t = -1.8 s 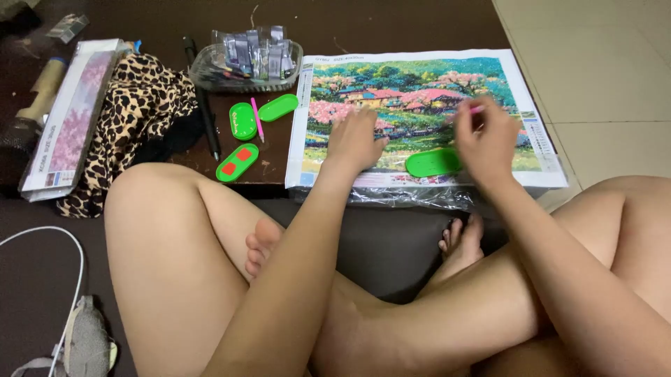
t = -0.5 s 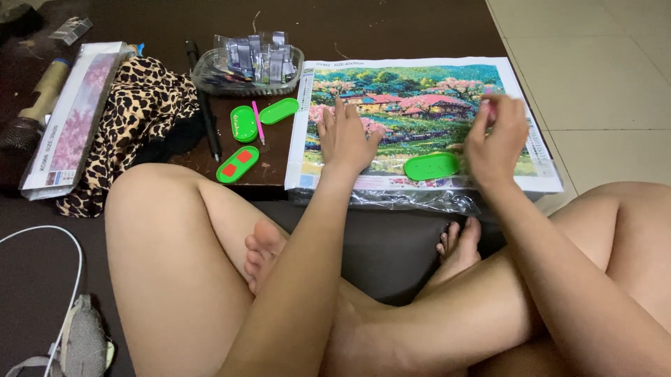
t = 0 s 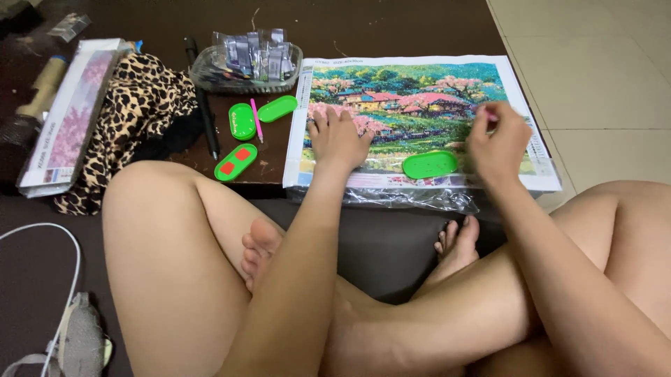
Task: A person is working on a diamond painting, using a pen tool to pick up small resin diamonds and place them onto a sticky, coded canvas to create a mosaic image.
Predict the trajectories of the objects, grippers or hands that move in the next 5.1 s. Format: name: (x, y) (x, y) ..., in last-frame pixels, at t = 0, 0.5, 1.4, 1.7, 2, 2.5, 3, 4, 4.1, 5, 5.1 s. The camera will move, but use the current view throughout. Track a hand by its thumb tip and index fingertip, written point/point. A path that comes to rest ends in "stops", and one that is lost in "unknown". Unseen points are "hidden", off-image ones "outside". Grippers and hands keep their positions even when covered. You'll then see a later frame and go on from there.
pink diamond painting pen: (490, 115) (488, 121) (480, 116) (481, 112) (483, 112) (476, 112) (476, 116) (491, 126) (490, 132) (491, 145) (511, 136)
left hand: (371, 135)/(341, 115) (356, 138)/(330, 118) (380, 129)/(355, 108) (388, 126)/(362, 107) (387, 119)/(367, 101) (387, 125)/(382, 116) (380, 122)/(373, 120) (433, 182)/(418, 148) (431, 181)/(418, 149) (429, 180)/(422, 155) (433, 176)/(422, 154)
right hand: (484, 111)/(477, 110) (481, 121)/(478, 120) (479, 122)/(477, 118) (481, 118)/(484, 111) (482, 117)/(486, 110) (472, 118)/(475, 111) (472, 124)/(472, 117) (475, 132)/(479, 134) (469, 138)/(474, 138) (485, 144)/(483, 148) (507, 129)/(506, 135)

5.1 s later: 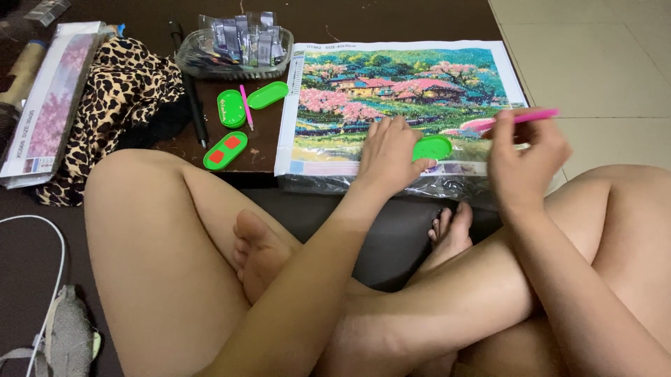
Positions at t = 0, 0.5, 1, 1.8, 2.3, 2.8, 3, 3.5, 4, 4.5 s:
pink diamond painting pen: (508, 119) (532, 114) (488, 140) (480, 148) (478, 147) (472, 150) (475, 149) (503, 117) (509, 114) (499, 122)
green oval diamond tray: (427, 150) (428, 151) (435, 160) (436, 160) (437, 159) (437, 159) (436, 157) (438, 156) (439, 160) (443, 162)
left hand: (429, 162)/(417, 140) (430, 166)/(419, 146) (434, 178)/(425, 154) (435, 179)/(426, 153) (436, 180)/(425, 153) (436, 179)/(425, 151) (437, 179)/(425, 151) (435, 175)/(430, 135) (437, 181)/(435, 133) (441, 183)/(440, 147)
right hand: (505, 112)/(503, 118) (525, 107)/(521, 110) (476, 140)/(481, 148) (469, 147)/(471, 149) (465, 148)/(470, 154) (462, 153)/(465, 154) (463, 150)/(469, 157) (491, 113)/(490, 116) (499, 109)/(497, 112) (488, 121)/(485, 121)

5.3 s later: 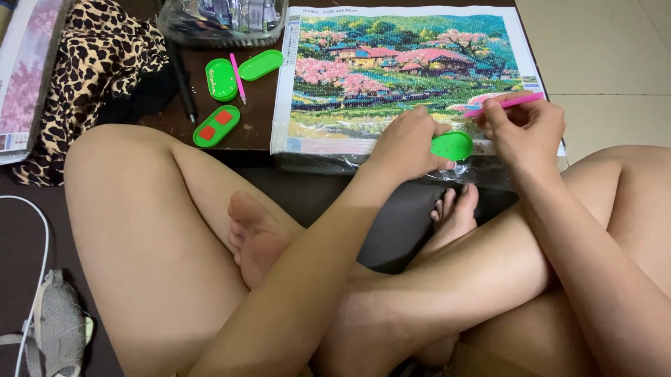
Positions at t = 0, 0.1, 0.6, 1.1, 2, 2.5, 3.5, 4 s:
pink diamond painting pen: (503, 105) (503, 105) (504, 102) (500, 104) (520, 98) (488, 133) (519, 98) (506, 101)
left hand: (447, 167)/(445, 130) (447, 166)/(445, 131) (446, 166)/(446, 130) (447, 165)/(445, 129) (447, 164)/(439, 141) (450, 166)/(441, 146) (450, 165)/(435, 140) (449, 166)/(433, 142)
right hand: (492, 106)/(489, 108) (491, 105)/(488, 108) (493, 102)/(491, 103) (488, 103)/(490, 106) (510, 94)/(508, 99) (475, 135)/(478, 139) (510, 94)/(508, 96) (497, 97)/(497, 102)

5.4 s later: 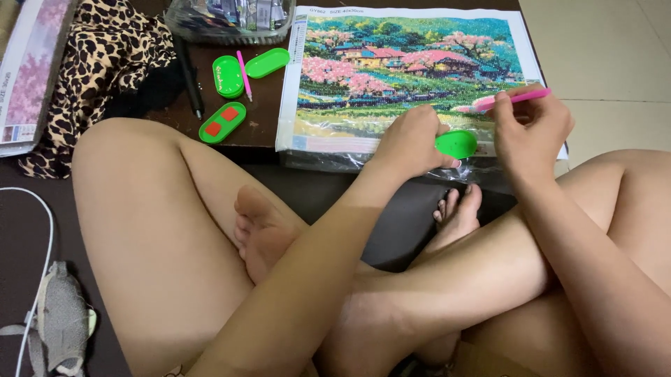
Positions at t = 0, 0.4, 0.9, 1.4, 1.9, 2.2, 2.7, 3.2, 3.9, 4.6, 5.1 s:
pink diamond painting pen: (512, 99) (499, 105) (478, 131) (472, 138) (466, 141) (463, 140) (461, 142) (468, 137) (521, 120) (494, 137) (516, 124)
green oval diamond tray: (453, 143) (454, 144) (453, 146) (450, 146) (443, 147) (442, 148) (440, 149) (444, 147) (452, 144) stops
left hand: (451, 165)/(435, 139) (452, 164)/(434, 139) (453, 167)/(434, 141) (455, 165)/(431, 145) (451, 160)/(430, 146) (447, 163)/(432, 150) (442, 164)/(431, 153) (448, 161)/(429, 152) (451, 163)/(428, 138) (451, 165)/(429, 143) (451, 165)/(433, 142)
right hand: (503, 97)/(502, 101) (492, 103)/(494, 106) (467, 120)/(459, 119) (463, 127)/(467, 125) (452, 132)/(460, 130) (451, 127)/(457, 125) (449, 130)/(454, 127) (454, 124)/(461, 123) (513, 110)/(493, 108) (488, 133)/(491, 138) (508, 118)/(506, 122)

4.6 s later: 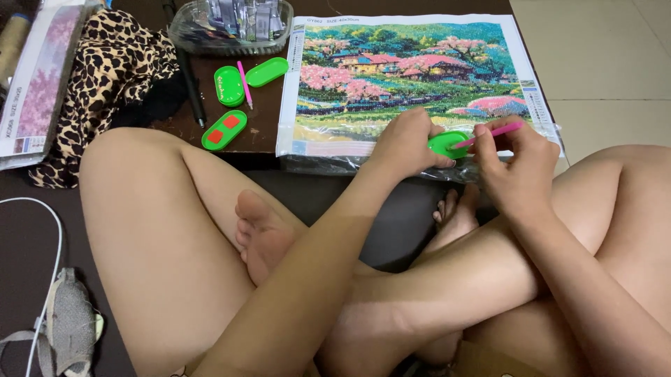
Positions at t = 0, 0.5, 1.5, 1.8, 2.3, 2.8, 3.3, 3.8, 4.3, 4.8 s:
pink diamond painting pen: (486, 135) (507, 122) (469, 76) (465, 79) (465, 79) (470, 76) (461, 80) (448, 100) (446, 103) (452, 98)
right hand: (481, 131)/(484, 136) (499, 116)/(497, 120) (464, 70)/(466, 76) (461, 72)/(464, 79) (461, 72)/(461, 79) (464, 71)/(463, 76) (456, 76)/(456, 80) (437, 96)/(429, 91) (436, 99)/(426, 97) (438, 93)/(431, 92)

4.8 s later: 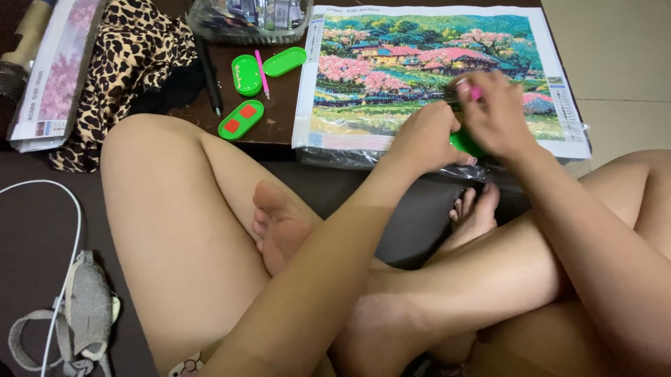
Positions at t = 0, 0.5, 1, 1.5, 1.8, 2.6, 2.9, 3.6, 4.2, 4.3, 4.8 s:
pink diamond painting pen: (474, 93) (533, 116) (502, 132) (499, 131) (516, 125) (467, 65) (460, 69) (457, 61) (449, 89) (448, 88) (447, 93)
left hand: (465, 163)/(448, 133) (467, 160)/(446, 137) (468, 164)/(449, 140) (468, 162)/(446, 140) (470, 164)/(451, 138) (464, 163)/(448, 133) (464, 163)/(448, 136) (463, 164)/(446, 145) (463, 161)/(443, 150) (462, 162)/(444, 150) (460, 165)/(439, 152)
right hand: (459, 88)/(451, 87) (527, 108)/(527, 112) (492, 127)/(493, 130) (489, 128)/(490, 131) (508, 121)/(506, 127) (461, 54)/(462, 64) (452, 60)/(454, 69) (446, 56)/(446, 55) (430, 85)/(421, 92) stops

